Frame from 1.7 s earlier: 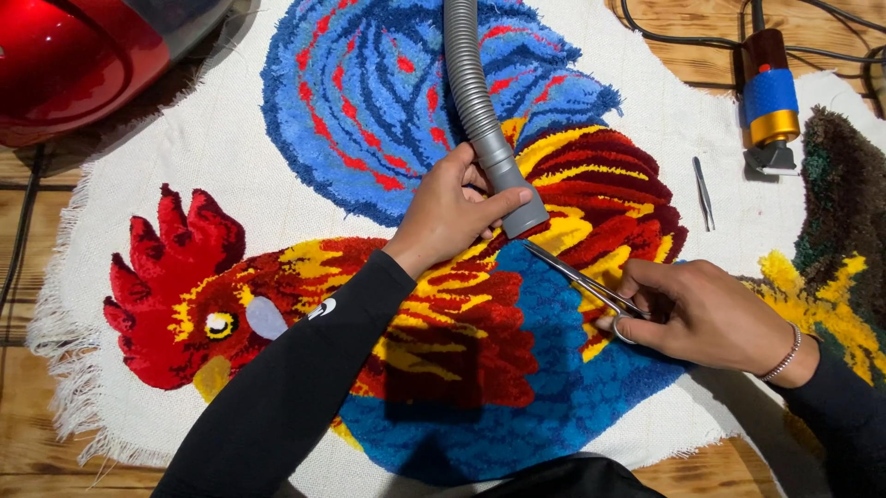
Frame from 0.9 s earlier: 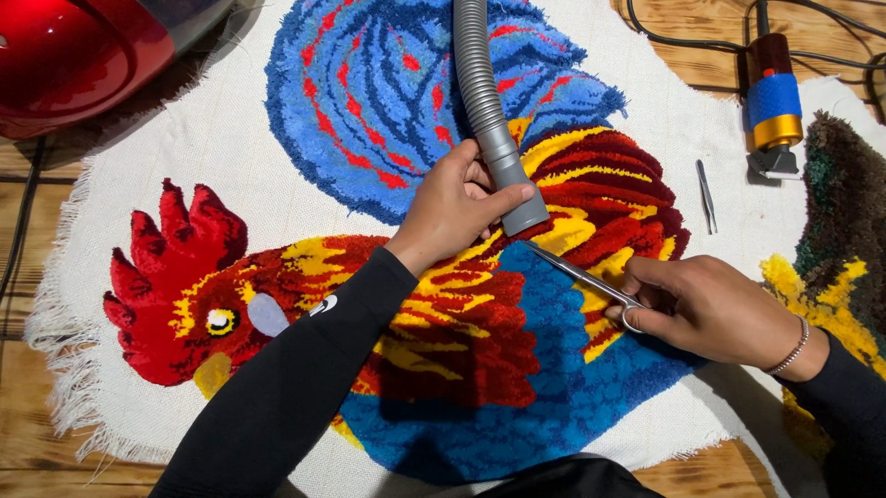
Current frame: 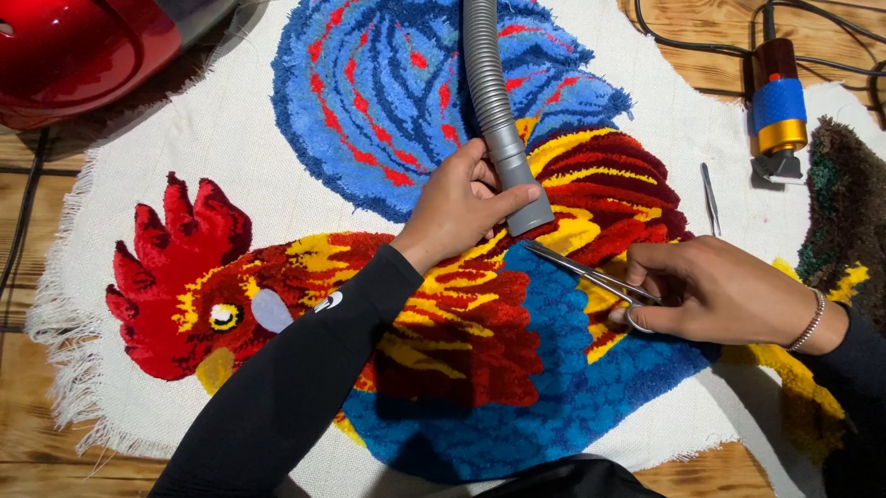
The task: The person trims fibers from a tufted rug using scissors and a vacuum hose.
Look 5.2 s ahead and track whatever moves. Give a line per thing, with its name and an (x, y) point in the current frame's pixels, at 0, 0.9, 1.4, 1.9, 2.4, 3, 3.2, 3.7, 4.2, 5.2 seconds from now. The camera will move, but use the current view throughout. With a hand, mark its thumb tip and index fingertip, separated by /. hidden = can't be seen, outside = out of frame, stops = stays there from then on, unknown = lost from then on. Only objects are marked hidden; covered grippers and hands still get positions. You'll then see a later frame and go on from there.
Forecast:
silver metal scissors: (588, 274) (593, 260) (594, 259) (595, 260) (593, 260) (591, 259) (604, 267) (602, 238) (573, 222) (569, 219)
gray ribbed vacuum hose: (490, 101) (493, 99) (493, 99) (492, 98) (493, 98) (483, 98) (472, 103) (420, 123) (413, 130) (413, 130)
left hand: (535, 191)/(517, 164) (535, 190)/(517, 164) (537, 192)/(518, 166) (537, 191)/(518, 165) (536, 189)/(515, 161) (531, 189)/(506, 161) (524, 197)/(498, 171) (494, 221)/(463, 197) (485, 215)/(454, 189) (481, 214)/(452, 190)
right hand: (619, 322)/(654, 302) (636, 298)/(668, 276) (642, 299)/(679, 270) (642, 297)/(678, 268) (641, 299)/(671, 272) (639, 294)/(675, 265) (666, 298)/(691, 272) (668, 247)/(661, 233) (623, 230)/(620, 219) (614, 222)/(613, 213)

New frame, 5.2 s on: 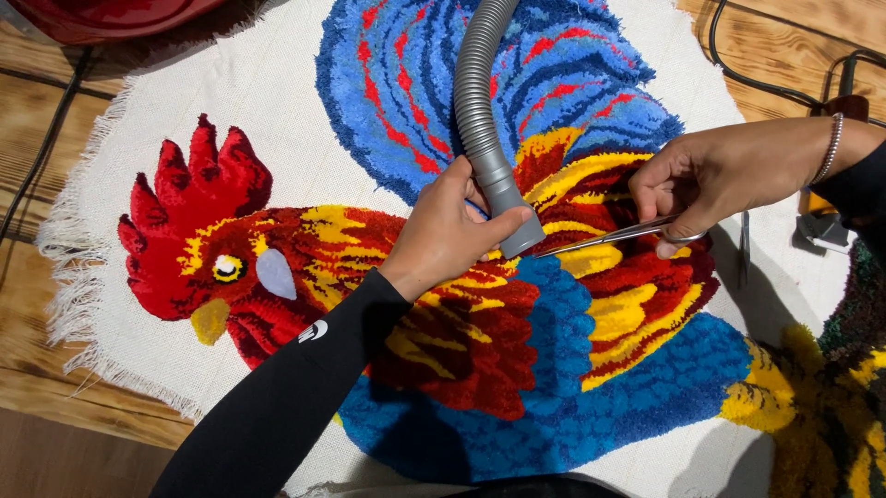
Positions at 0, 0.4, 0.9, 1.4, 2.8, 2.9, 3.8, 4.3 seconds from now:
right hand: (661, 249)/(662, 240) (665, 251)/(664, 233) (667, 242)/(664, 230) (643, 248)/(647, 240) (643, 253)/(649, 241) (639, 253)/(647, 243) (651, 254)/(660, 237) (639, 256)/(650, 241)

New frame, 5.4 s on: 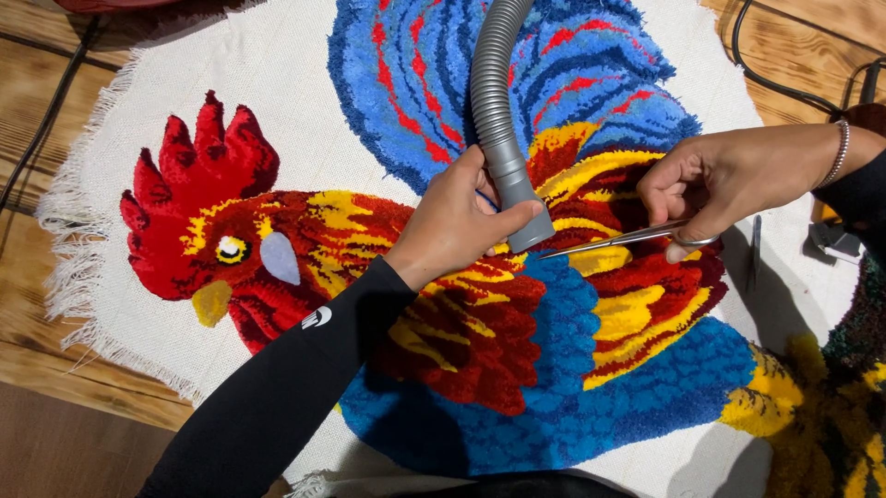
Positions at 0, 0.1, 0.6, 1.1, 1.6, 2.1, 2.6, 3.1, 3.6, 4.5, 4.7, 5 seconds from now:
right hand: (678, 252)/(677, 232) (673, 254)/(678, 239) (660, 260)/(669, 242) (669, 251)/(672, 238) (668, 244)/(670, 237) (663, 250)/(664, 238) (667, 250)/(671, 231) (663, 249)/(665, 237) (666, 253)/(668, 234) (661, 251)/(665, 232) (663, 242)/(665, 224) (667, 246)/(669, 234)

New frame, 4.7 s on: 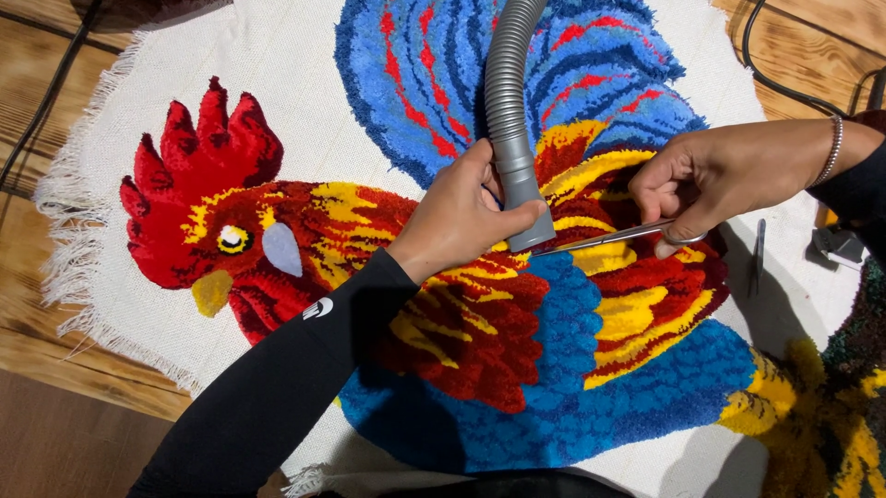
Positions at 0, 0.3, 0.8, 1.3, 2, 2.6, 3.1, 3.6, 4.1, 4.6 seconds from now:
silver metal scissors: (609, 238) (614, 236) (609, 237) (613, 235) (608, 235) (608, 234) (608, 233) (617, 239) (675, 218) (704, 205)
gray ribbed vacuum hose: (504, 104) (504, 105) (506, 105) (505, 104) (504, 104) (504, 103) (503, 103) (491, 99) (466, 82) (493, 79)
left hand: (541, 207)/(516, 177) (540, 209)/(516, 175) (541, 208)/(515, 175) (539, 207)/(516, 174) (539, 208)/(518, 172) (538, 206)/(517, 171) (540, 207)/(516, 171) (534, 203)/(510, 166) (521, 200)/(494, 145) (531, 213)/(508, 154)
right hand: (667, 246)/(671, 228) (671, 250)/(674, 238) (664, 249)/(670, 231) (667, 256)/(671, 239) (661, 249)/(665, 239) (665, 246)/(664, 236) (665, 246)/(668, 228) (667, 253)/(679, 239) (743, 249)/(741, 227) (759, 240)/(764, 226)

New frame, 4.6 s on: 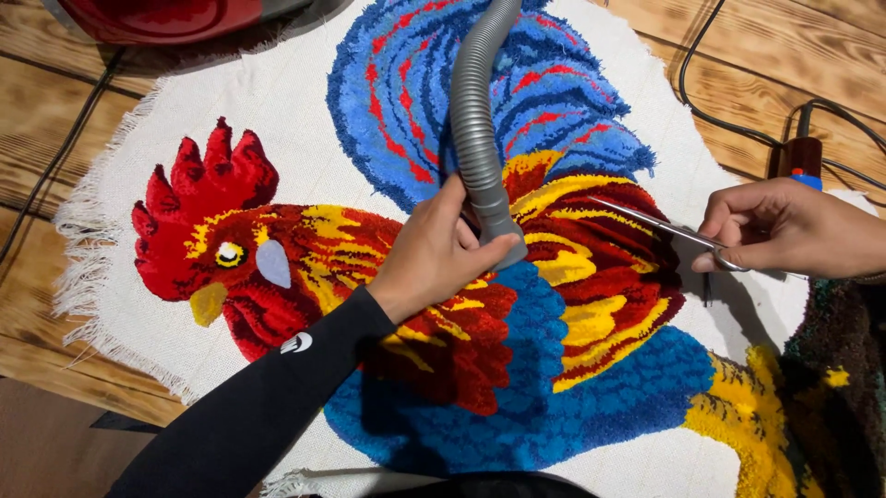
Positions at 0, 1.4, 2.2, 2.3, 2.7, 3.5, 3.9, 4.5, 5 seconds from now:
silver metal scissors: (669, 228) (623, 300) (623, 225) (627, 232) (595, 243) (575, 239) (575, 241) (568, 241) (563, 240)
gray ribbed vacuum hose: (472, 122) (521, 74) (485, 18) (459, 22) (456, 63) (443, 68) (439, 77) (439, 84) (439, 85)
left hand: (511, 236)/(488, 185) (543, 197)/(534, 180) (510, 197)/(496, 154) (489, 188)/(471, 151) (504, 208)/(480, 165) (495, 198)/(472, 163) stops
right hand: (720, 258)/(722, 246) (660, 340)/(662, 315) (655, 266)/(660, 250) (667, 266)/(663, 252) (634, 272)/(635, 250) (622, 252)/(631, 247) (616, 261)/(643, 232) (613, 251)/(628, 238) (610, 253)/(614, 241)

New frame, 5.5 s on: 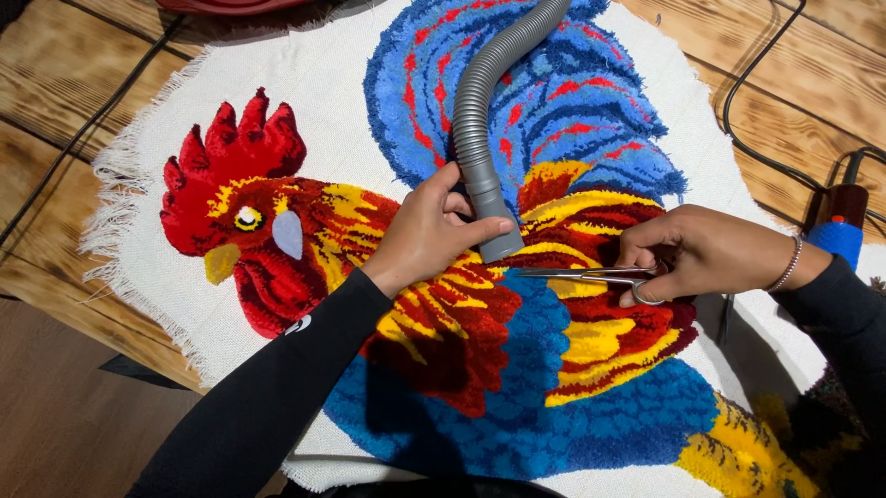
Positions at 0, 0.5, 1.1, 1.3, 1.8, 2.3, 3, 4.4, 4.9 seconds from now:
silver metal scissors: (584, 274) (583, 276) (580, 272) (580, 273) (580, 274) (579, 275) (582, 279) (572, 279) (605, 262)
gray ribbed vacuum hose: (471, 104) (471, 103) (469, 103) (469, 102) (467, 105) (468, 104) (467, 106) (465, 109) (446, 92)
left hand: (508, 224)/(491, 188) (508, 226)/(493, 185) (506, 223)/(490, 183) (506, 221)/(491, 179) (506, 223)/(490, 183) (505, 222)/(489, 183) (505, 221)/(488, 182) (502, 221)/(486, 181) (494, 213)/(473, 167)
right hand: (627, 307)/(631, 281) (628, 297)/(639, 285) (630, 296)/(631, 283) (624, 302)/(629, 280) (626, 306)/(621, 283) (622, 305)/(617, 286) (624, 314)/(624, 285) (615, 311)/(616, 290) (648, 304)/(648, 268)

